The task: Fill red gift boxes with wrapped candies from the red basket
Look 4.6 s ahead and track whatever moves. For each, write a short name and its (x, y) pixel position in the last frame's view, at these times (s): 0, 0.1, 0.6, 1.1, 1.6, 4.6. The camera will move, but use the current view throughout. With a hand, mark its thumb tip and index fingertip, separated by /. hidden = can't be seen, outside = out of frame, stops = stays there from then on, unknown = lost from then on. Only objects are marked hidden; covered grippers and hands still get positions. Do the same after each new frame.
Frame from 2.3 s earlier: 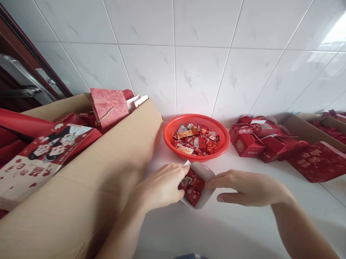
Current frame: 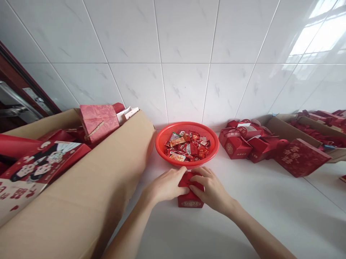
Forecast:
small red gift box: (191, 191) (193, 191) (207, 197) (212, 192) (273, 167) (281, 161)
red and white gift bag with cartoon couple: (31, 175) (31, 175) (31, 175) (31, 175) (31, 175) (144, 195)
left hand: (185, 189)/(186, 182) (186, 190)/(187, 183) (199, 201)/(201, 191) (208, 196)/(212, 188) (212, 201)/(212, 185) (102, 186)/(94, 177)
right hand: (192, 184)/(189, 186) (193, 183)/(191, 187) (215, 182)/(213, 189) (203, 205)/(206, 180) (267, 164)/(274, 157) (222, 177)/(222, 165)

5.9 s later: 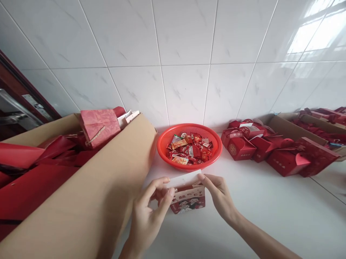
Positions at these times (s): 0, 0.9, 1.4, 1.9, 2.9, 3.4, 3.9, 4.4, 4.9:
red plastic basket of candies: (189, 147) (189, 147) (189, 147) (189, 147) (189, 147) (191, 147) (189, 150) (190, 153) (187, 154)
left hand: (172, 188)/(171, 183) (175, 187)/(176, 178) (178, 183)/(182, 178) (184, 144)/(183, 144) (187, 163)/(181, 160) (191, 167)/(185, 164) (191, 175)/(186, 167) (189, 172)/(186, 168) (189, 170)/(185, 165)
right hand: (201, 172)/(195, 191) (202, 138)/(201, 139) (199, 154)/(196, 149) (201, 136)/(204, 135) (194, 166)/(196, 166) (197, 167)/(193, 168) (196, 172)/(193, 171) stops

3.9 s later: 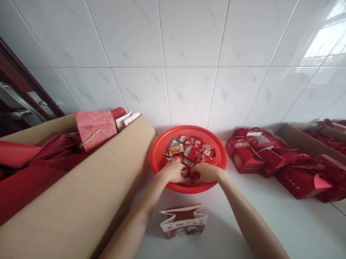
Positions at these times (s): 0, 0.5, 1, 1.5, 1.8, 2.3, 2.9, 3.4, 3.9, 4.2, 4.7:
red plastic basket of candies: (189, 158) (190, 161) (186, 162) (178, 162) (179, 163) (179, 164) (181, 163) (181, 161) (179, 161) stops
left hand: (189, 186)/(184, 177) (187, 183)/(184, 178) (187, 180)/(183, 174) (188, 178)/(184, 172) (186, 179)/(183, 172) (187, 179)/(186, 175) (191, 178)/(191, 171) (190, 178)/(191, 168) (192, 178)/(192, 164) (191, 179)/(191, 166) (190, 170)/(184, 150)
right hand: (194, 184)/(192, 181) (193, 186)/(191, 181) (192, 184)/(193, 182) (182, 146)/(185, 137) (172, 148)/(173, 143) (169, 149)/(168, 151) (186, 152)/(187, 152) (187, 156)/(183, 143) (189, 149)/(187, 144) (192, 147)/(189, 139) (187, 155)/(191, 154)

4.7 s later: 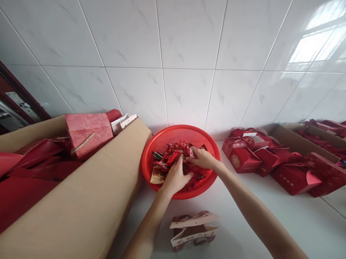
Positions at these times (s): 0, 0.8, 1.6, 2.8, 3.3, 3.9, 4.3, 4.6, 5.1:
left hand: (190, 172)/(184, 153) (170, 153)/(168, 148) (173, 152)/(171, 150) (171, 152)/(169, 150) (172, 152)/(170, 150) (170, 151)/(168, 149) (167, 152)/(164, 150) stops
right hand: (187, 158)/(190, 156) (191, 163)/(185, 155) (183, 164)/(179, 163) (184, 159)/(182, 162) (190, 173)/(185, 168) (183, 155)/(182, 152) (172, 178)/(165, 167) (176, 154)/(172, 154) (185, 161)/(183, 158)

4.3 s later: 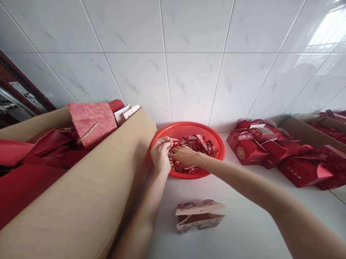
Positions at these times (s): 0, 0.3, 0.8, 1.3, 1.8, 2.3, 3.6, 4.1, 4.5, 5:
left hand: (170, 142)/(168, 141) (170, 142)/(167, 140) (169, 142)/(166, 140) (173, 142)/(170, 140) (197, 170)/(197, 167) (196, 173)/(192, 173) (196, 166)/(194, 168) unknown
right hand: (175, 168)/(169, 158) (180, 145)/(175, 145) (188, 152)/(186, 150) (193, 146)/(193, 150) (204, 137)/(201, 137) (210, 138)/(206, 138) (209, 138)/(206, 139) (208, 138)/(204, 139) stops

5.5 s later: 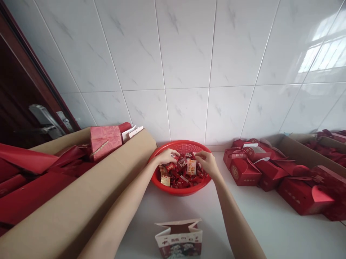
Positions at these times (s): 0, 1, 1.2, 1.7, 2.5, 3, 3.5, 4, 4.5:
left hand: (176, 163)/(180, 156) (175, 183)/(180, 177) (173, 174)/(178, 172) (172, 186)/(177, 178) (173, 181)/(173, 179) (181, 161)/(180, 160) (181, 169)/(187, 165) (190, 178)/(191, 161) (186, 164)/(193, 157)

